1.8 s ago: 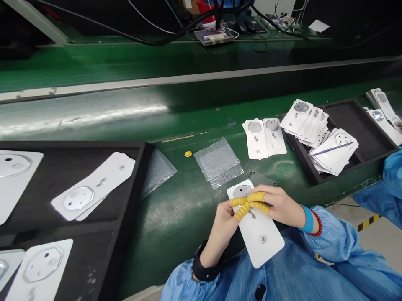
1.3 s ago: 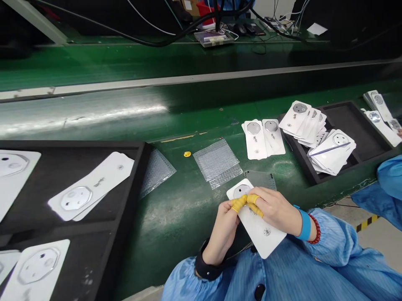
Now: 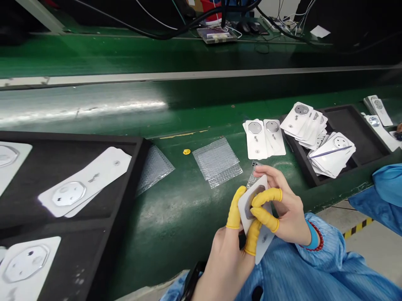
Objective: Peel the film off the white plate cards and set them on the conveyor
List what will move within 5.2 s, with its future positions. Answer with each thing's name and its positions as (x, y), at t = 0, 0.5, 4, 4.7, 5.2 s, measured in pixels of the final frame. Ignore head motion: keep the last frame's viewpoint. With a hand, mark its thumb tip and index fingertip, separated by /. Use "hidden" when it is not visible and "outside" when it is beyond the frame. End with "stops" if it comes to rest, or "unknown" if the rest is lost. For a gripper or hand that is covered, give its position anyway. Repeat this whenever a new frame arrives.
white plate with camera ring: (258, 219) (264, 235) hidden hidden hidden
clear sticker sheet with a few black dots: (254, 174) (254, 174) (254, 174) (254, 174) (261, 183)
plastic bag of sticker sheets with pink label: hidden hidden (211, 225) (375, 139) (372, 142)
left hand: (255, 231)/(253, 225) (263, 235)/(262, 227) unknown
right hand: (254, 208)/(257, 209) (257, 213)/(265, 186) (242, 227)/(251, 191) outside (262, 190)/(255, 187)

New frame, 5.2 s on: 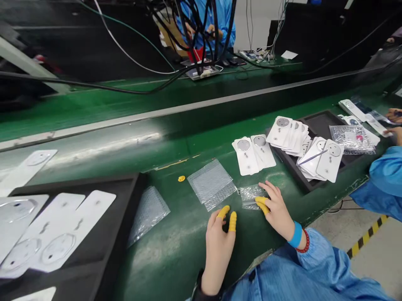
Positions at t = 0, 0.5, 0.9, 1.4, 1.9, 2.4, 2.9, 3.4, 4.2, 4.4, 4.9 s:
white plate with camera ring: (246, 156) (246, 156) (246, 156) (246, 156) (246, 156) (244, 152) (264, 212) (262, 228) (252, 224) (244, 241) (210, 237)
clear sticker sheet with a few black dots: (253, 197) (260, 230) (258, 234) (258, 241) (251, 210) stops
left hand: (233, 214)/(231, 208) (253, 213)/(242, 196) (252, 223)/(249, 221) (256, 232)/(259, 226) (234, 206)/(232, 201) (245, 152)/(239, 148) (265, 233)/(254, 208) (266, 246)/(255, 214) (261, 228)/(254, 213) (254, 225)/(245, 225) (209, 218)/(195, 208)
right hand: (259, 204)/(252, 202) (269, 236)/(259, 209) (260, 210)/(255, 201) (259, 222)/(252, 225) (280, 194)/(278, 192) (283, 193)/(282, 193) (279, 208)/(267, 209) (279, 220)/(272, 224) (261, 206)/(261, 175) (251, 219)/(248, 188) (263, 201)/(259, 202)

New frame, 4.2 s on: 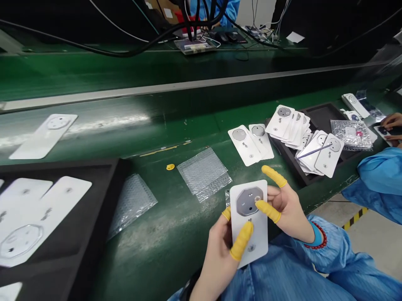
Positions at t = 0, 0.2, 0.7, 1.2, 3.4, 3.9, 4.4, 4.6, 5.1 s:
white plate with camera ring: (249, 222) (239, 239) (201, 231) (244, 223) (227, 237) (271, 266) (263, 268) (263, 271) (261, 274)
clear sticker sheet with a few black dots: (228, 199) (228, 199) (245, 206) (266, 215) (256, 201) (258, 189) stops
left hand: (258, 226)/(250, 208) (249, 221)/(239, 220) (200, 211)/(185, 200) (250, 199)/(253, 198) (226, 209)/(217, 190) (263, 238)/(268, 223) (263, 243)/(268, 223) (269, 254)/(271, 231) (262, 253)/(270, 238)
right hand: (259, 202)/(261, 168) (247, 215)/(245, 181) (259, 195)/(255, 195) (260, 199)/(254, 185) (272, 202)/(268, 200) (284, 236)/(260, 232) (283, 245)/(261, 235) (280, 247)/(264, 245) (283, 246)/(269, 237)

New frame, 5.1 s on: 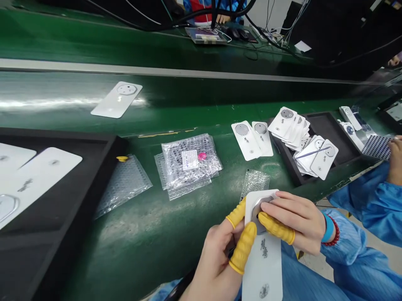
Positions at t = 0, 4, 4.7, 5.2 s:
white plate with camera ring: (264, 247) (158, 95) (169, 92) (175, 91)
stack of empty clear backing sheets: (183, 178) (183, 178) (185, 158) (160, 169)
left hand: (262, 234)/(269, 223) (180, 123)/(174, 105) (183, 177)/(181, 171) unknown
right hand: (281, 230)/(266, 223) (263, 192)/(257, 181) (241, 173)/(232, 167) (231, 178)/(224, 172)

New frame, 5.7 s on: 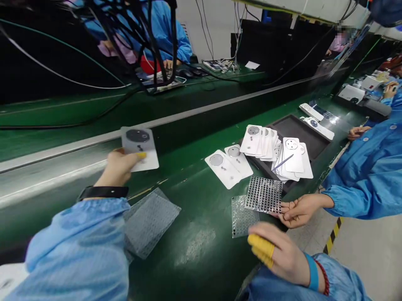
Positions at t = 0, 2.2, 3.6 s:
white plate with camera ring: (140, 148) outside outside
stack of empty clear backing sheets: (151, 222) (151, 222) (322, 152)
stack of empty clear backing sheets: (137, 230) (137, 230) (321, 155)
left hand: (142, 143)/(137, 142) outside outside
right hand: (255, 251)/(243, 236) (191, 230)/(181, 219) (314, 163)/(318, 164)

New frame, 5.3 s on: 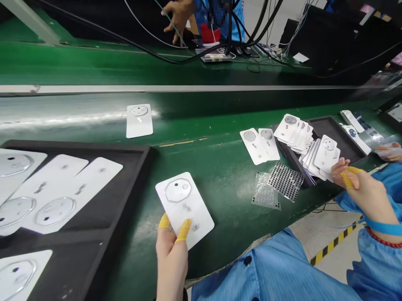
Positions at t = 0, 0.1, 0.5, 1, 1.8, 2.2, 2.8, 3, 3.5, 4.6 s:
white plate with camera ring: (185, 210) (184, 212) (198, 213) (218, 208) (188, 214) (219, 215) (232, 218) (233, 220) (236, 234) (231, 234)
clear sticker sheet with a few black dots: (266, 191) (266, 191) (252, 191) (232, 196) (233, 192) (226, 168) stops
left hand: (195, 219)/(175, 204) (192, 217)/(154, 208) (203, 222)/(205, 215) (228, 213)/(228, 211) (195, 218)/(184, 207) (224, 224)/(207, 209) (237, 231)/(223, 211) (237, 242)/(220, 220) (243, 243)/(225, 209) (237, 230)/(228, 202)

